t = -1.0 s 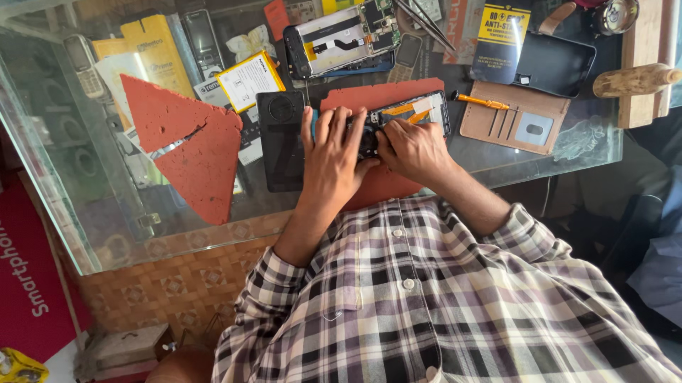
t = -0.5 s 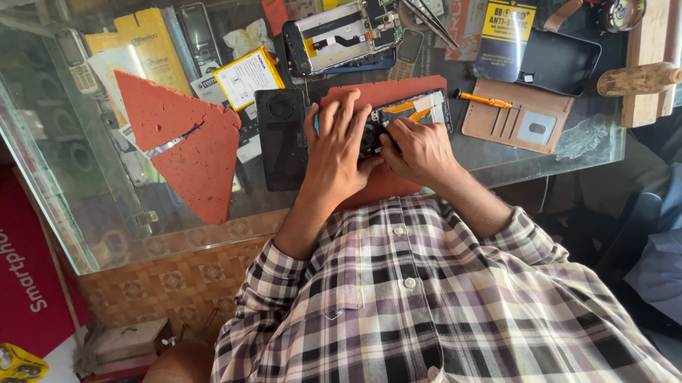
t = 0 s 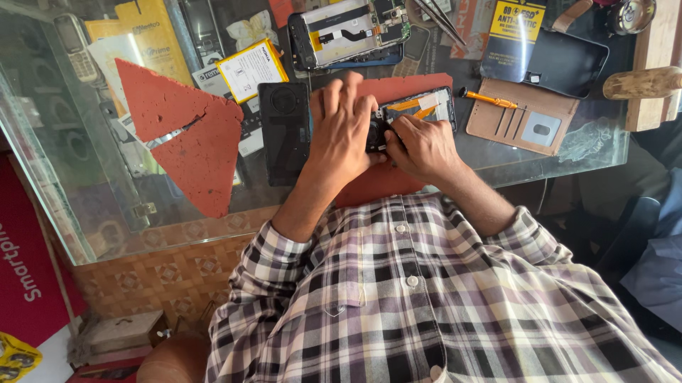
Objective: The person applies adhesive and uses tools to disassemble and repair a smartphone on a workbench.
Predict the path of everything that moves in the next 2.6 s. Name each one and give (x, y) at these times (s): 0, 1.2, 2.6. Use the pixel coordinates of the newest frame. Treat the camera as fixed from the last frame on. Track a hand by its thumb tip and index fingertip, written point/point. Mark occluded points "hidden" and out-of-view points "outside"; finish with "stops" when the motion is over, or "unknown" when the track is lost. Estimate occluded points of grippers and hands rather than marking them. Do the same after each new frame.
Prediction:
left hand: (379, 155)/(371, 111) (388, 162)/(355, 112) (385, 162)/(355, 115)
right hand: (388, 133)/(401, 137) (386, 123)/(388, 113) (368, 154)/(385, 108)

